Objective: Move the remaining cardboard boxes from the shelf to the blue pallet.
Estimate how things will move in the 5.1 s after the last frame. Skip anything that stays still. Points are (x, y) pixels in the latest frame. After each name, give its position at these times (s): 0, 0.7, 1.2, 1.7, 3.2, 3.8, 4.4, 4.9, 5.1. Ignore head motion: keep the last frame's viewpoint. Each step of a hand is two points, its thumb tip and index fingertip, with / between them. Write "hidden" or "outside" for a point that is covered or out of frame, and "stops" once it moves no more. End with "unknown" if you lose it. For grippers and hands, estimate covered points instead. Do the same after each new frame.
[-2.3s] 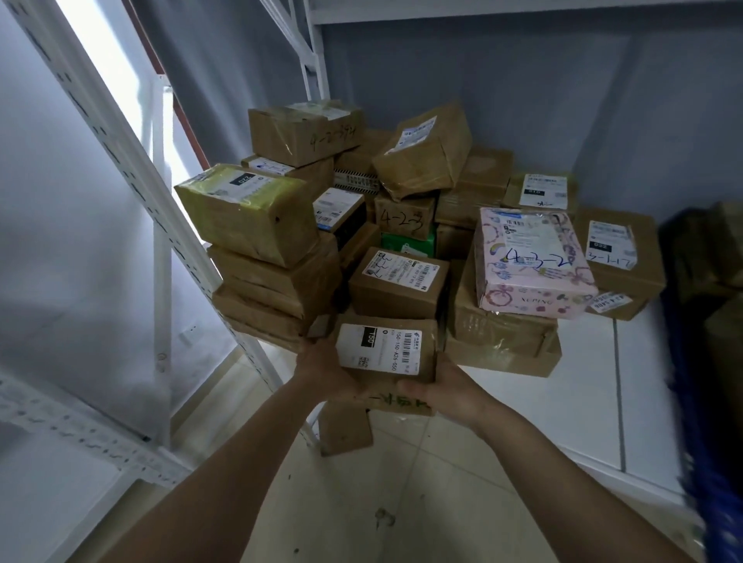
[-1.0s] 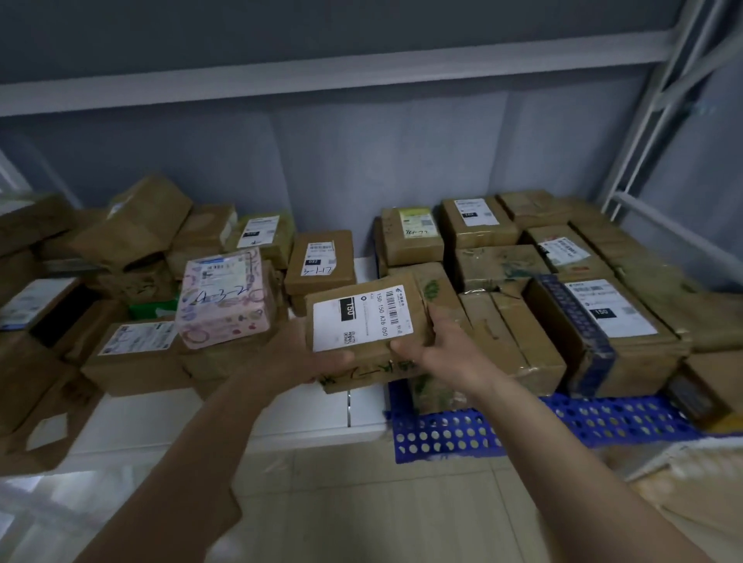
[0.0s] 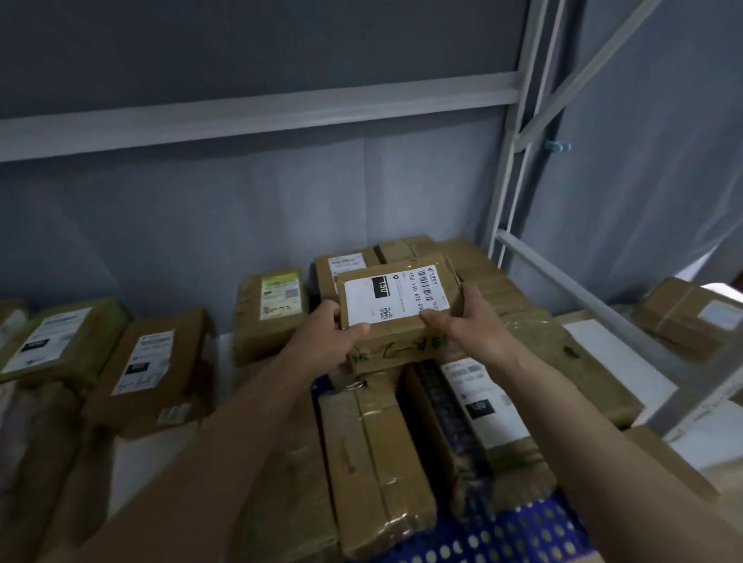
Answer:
brown box with 150 label and green writing: (397, 311) (477, 277) (444, 277) (443, 276) hidden (445, 275) stops
pink patterned box: hidden hidden hidden hidden outside (22, 404) (271, 393) (374, 391) (418, 376)
left hand: (367, 323)/(351, 312) (464, 276)/(439, 277) (432, 274)/(409, 258) (424, 274)/(400, 261) outside outside (265, 484)/(235, 401) (371, 457)/(343, 385) (420, 442)/(393, 369)
right hand: (423, 312)/(439, 289) (511, 262)/(520, 262) (482, 265)/(485, 251) (479, 270)/(488, 244) outside (31, 437)/(52, 414) (293, 436)/(301, 409) (410, 400)/(419, 399) (460, 371)/(468, 380)

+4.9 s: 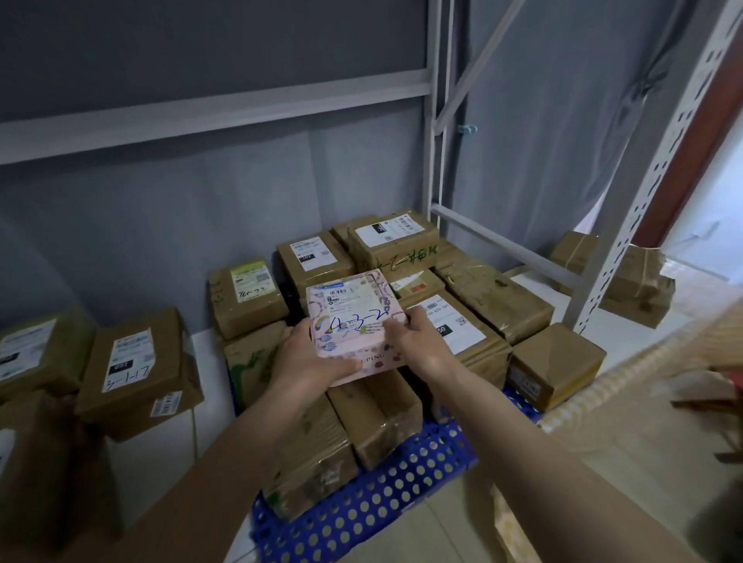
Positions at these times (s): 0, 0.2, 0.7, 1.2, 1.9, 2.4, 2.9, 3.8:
pink patterned box: (358, 324) (388, 309) (417, 287) (359, 302) (338, 305) (324, 306) (324, 302) (344, 295)
left hand: (366, 365)/(332, 323) (401, 344)/(369, 306) (427, 310)/(393, 281) (378, 328)/(348, 306) (339, 335)/(317, 298) (309, 291)/(297, 276) (331, 333)/(299, 284) (309, 342)/(293, 316)
right hand: (388, 316)/(394, 318) (421, 290)/(428, 299) (447, 262)/(457, 269) (387, 279)/(398, 282) (365, 298)/(367, 292) (337, 314)/(351, 314) (354, 287)/(359, 271) (308, 306)/(313, 281)

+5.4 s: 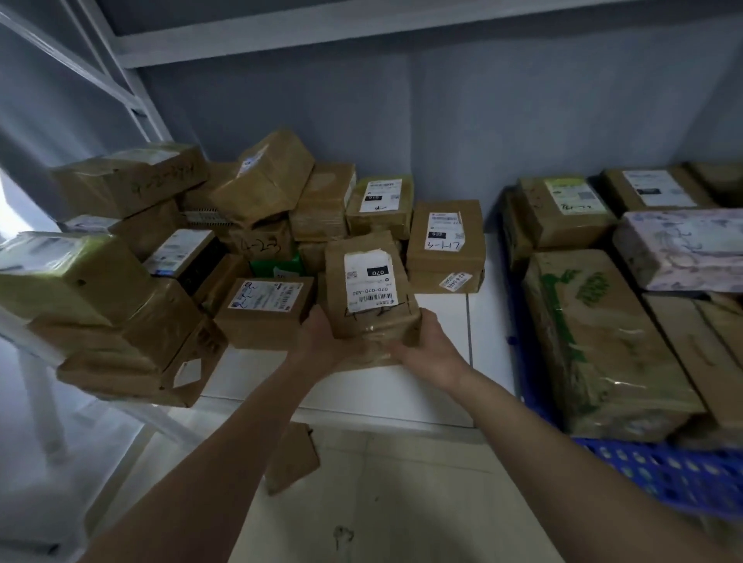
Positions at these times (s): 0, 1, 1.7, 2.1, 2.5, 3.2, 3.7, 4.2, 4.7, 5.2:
long taped brown box with 070 label: (370, 296) (396, 314) (417, 362) (499, 433) (647, 473) (701, 455) (670, 443) (670, 448) (694, 453) (694, 453)
left hand: (368, 348)/(333, 313) (369, 270)/(342, 270) (400, 344)/(369, 318) (502, 483)/(458, 399) (631, 515)/(593, 447) (709, 514)/(637, 386) (674, 502)/(622, 385) (664, 489)/(602, 390) (452, 462)/(410, 396) (308, 426)/(281, 379)
right hand: (376, 344)/(399, 314) (410, 322)/(433, 310) (479, 333)/(504, 329) (608, 378)/(633, 380) outside outside outside outside (533, 437)/(542, 369) (369, 406)/(387, 361)

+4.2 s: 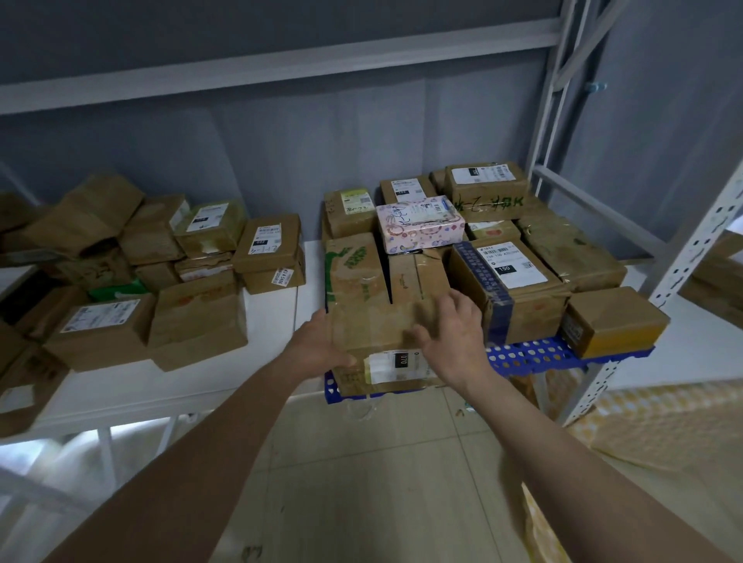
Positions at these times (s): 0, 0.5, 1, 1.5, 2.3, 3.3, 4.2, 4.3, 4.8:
wide brown box with red print: (199, 320) (199, 320) (199, 320) (199, 320) (193, 340) (266, 254) (371, 207) (378, 204) (507, 196)
left hand: (353, 360)/(329, 314) (224, 383)/(202, 352) (122, 399)/(101, 373) (165, 370)/(153, 346) (149, 365)/(148, 338) (224, 275)/(212, 261) (359, 198)/(334, 209) (364, 194)/(336, 198) (487, 192)/(461, 186)
right hand: (414, 324)/(435, 292) (260, 344)/(270, 303) (170, 367)/(191, 335) (199, 336)/(238, 320) (207, 315)/(231, 312) (285, 238)/(304, 233) (414, 195)/(422, 191) (420, 193)/(428, 189) (559, 174)/(565, 176)

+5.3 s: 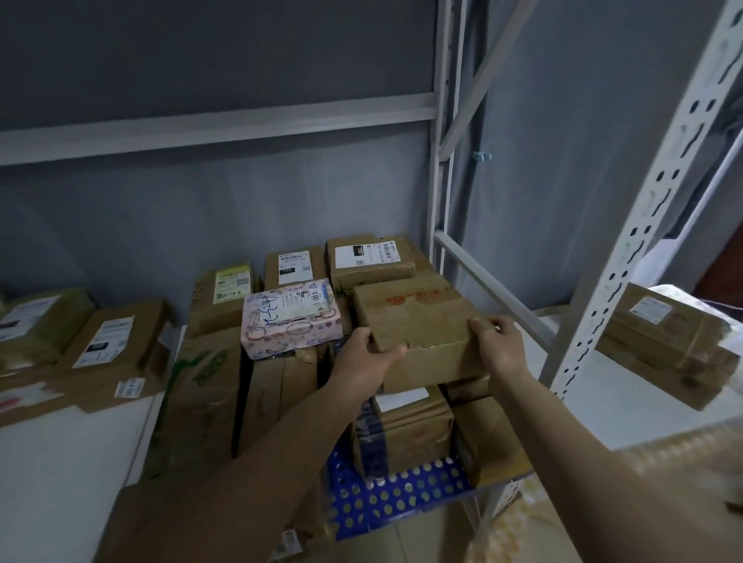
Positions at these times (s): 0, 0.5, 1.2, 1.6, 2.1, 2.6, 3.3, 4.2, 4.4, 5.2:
flat brown box with 032 label marked 4-1-17: (110, 345) (110, 345) (110, 345) (110, 345) (110, 345) (127, 341) (141, 323) (329, 375) (332, 376) (326, 368)
left hand: (405, 341)/(386, 330) (401, 344)/(372, 327) (166, 422)/(145, 398) (43, 444)/(21, 425) (7, 426)/outside (61, 387)/(76, 370) (43, 369)/(53, 358) (222, 448)/(222, 432) (239, 441)/(243, 424) (201, 399)/(213, 376)
right hand: (475, 316)/(477, 318) (459, 320)/(472, 306) (210, 383)/(220, 352) (83, 425)/(96, 391) (58, 398)/(78, 377) (94, 381)/(113, 356) (103, 338)/(122, 327) (306, 386)/(324, 399) (312, 391)/(328, 402) (307, 377)/(338, 378)

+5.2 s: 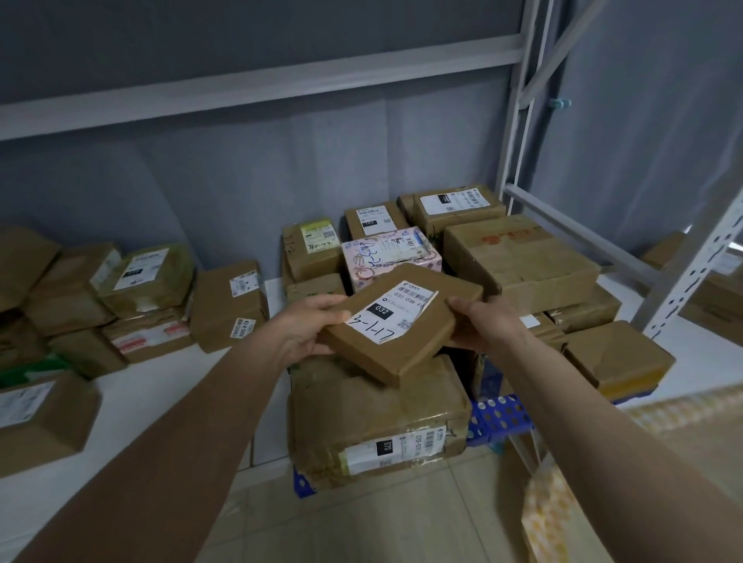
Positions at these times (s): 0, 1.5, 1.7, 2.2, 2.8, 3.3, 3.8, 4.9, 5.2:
flat brown box with 032 label marked 4-1-17: (401, 319) (443, 312) stops
tall brown box with white and purple label: outside outside outside outside outside outside (22, 237) (300, 209) (307, 219)
left hand: (351, 319)/(352, 303) (288, 343)/(275, 331) (215, 367)/(189, 341) (20, 413)/(3, 409) outside outside outside (303, 244)/(267, 210) (313, 252)/(278, 224)
right hand: (442, 300)/(461, 305) (336, 329)/(344, 295) (269, 349)/(271, 312) (91, 395)/(102, 346) outside outside (12, 265)/(47, 242) (317, 232)/(326, 212) (323, 236)/(334, 220)

